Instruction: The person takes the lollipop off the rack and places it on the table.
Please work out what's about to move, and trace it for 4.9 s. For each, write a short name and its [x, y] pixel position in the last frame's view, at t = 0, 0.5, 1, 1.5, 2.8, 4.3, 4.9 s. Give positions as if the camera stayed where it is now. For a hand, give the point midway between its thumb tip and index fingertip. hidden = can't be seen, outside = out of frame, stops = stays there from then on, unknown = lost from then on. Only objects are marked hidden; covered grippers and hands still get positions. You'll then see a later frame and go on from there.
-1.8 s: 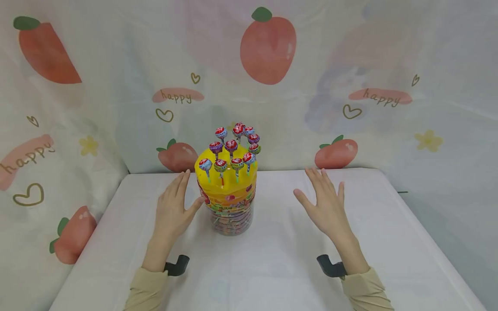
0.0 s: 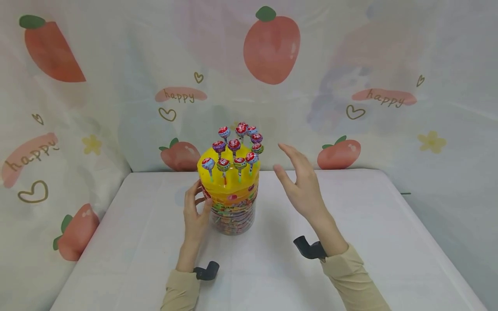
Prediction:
green lollipop with green stick: [258, 149] [258, 149] [257, 149] [257, 149] [281, 166] [282, 190] [278, 199]
right hand: [285, 156] [272, 152] [268, 148] [267, 148] [290, 165] [290, 188] [287, 196]

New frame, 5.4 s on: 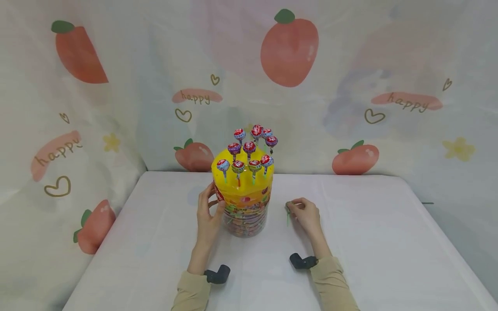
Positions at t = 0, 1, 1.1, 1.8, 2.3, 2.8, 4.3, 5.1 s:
blue lollipop with green stick: [267, 161] [267, 161] [267, 161] [267, 161] [267, 161] [267, 161] [270, 158] [287, 175]
right hand: [299, 203] [301, 198] [301, 196] [303, 186] [293, 182] [286, 171] [279, 159] [296, 174]

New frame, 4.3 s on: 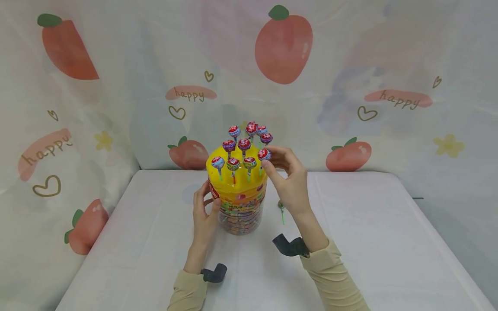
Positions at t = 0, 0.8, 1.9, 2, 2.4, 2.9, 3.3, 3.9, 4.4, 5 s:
blue lollipop with green stick: [265, 155] [282, 172] [292, 189] [293, 190] [294, 194] [293, 200] [291, 203] stops
right hand: [274, 156] [290, 171] [300, 187] [301, 188] [303, 193] [303, 198] [301, 201] [301, 203] [306, 198] [300, 189]

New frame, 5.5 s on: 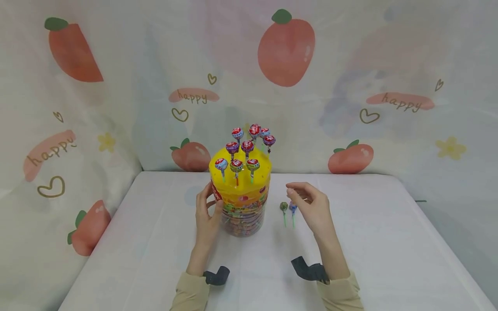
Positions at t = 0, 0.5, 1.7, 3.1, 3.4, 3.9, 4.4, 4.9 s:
green lollipop with green stick: [253, 164] [253, 164] [252, 164] [274, 169] [281, 176] [295, 185] [304, 190] [305, 195]
right hand: [296, 187] [286, 177] [262, 165] [283, 170] [290, 176] [303, 184] [313, 188] [314, 194]

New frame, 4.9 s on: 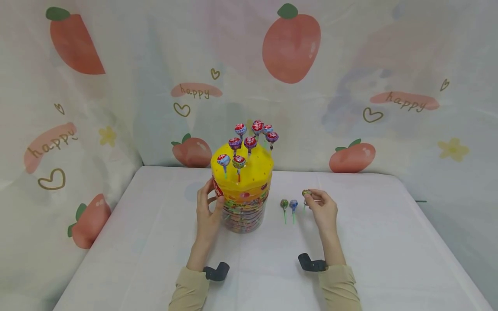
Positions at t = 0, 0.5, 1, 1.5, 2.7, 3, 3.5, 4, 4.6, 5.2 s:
green lollipop with green stick: [307, 194] [305, 201] [304, 204] stops
right hand: [315, 192] [313, 198] [313, 201] [311, 203] [320, 191] [318, 187] [302, 185] [285, 179] [264, 170] [250, 164]

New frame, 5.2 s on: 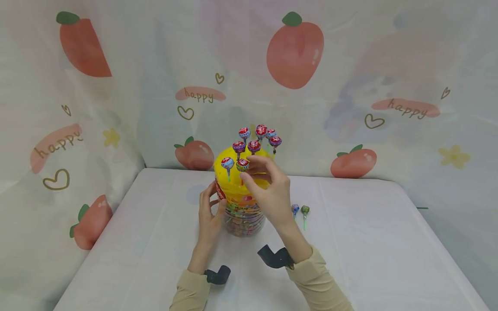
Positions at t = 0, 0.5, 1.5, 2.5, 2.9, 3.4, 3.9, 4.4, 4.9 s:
green lollipop with red stick: [243, 165] [243, 164] [248, 163] [296, 182] [305, 184] [314, 191] [315, 200] [316, 205] [315, 208]
right hand: [253, 167] [254, 166] [259, 163] [306, 182] [314, 183] [323, 190] [324, 198] [325, 203] [324, 206]

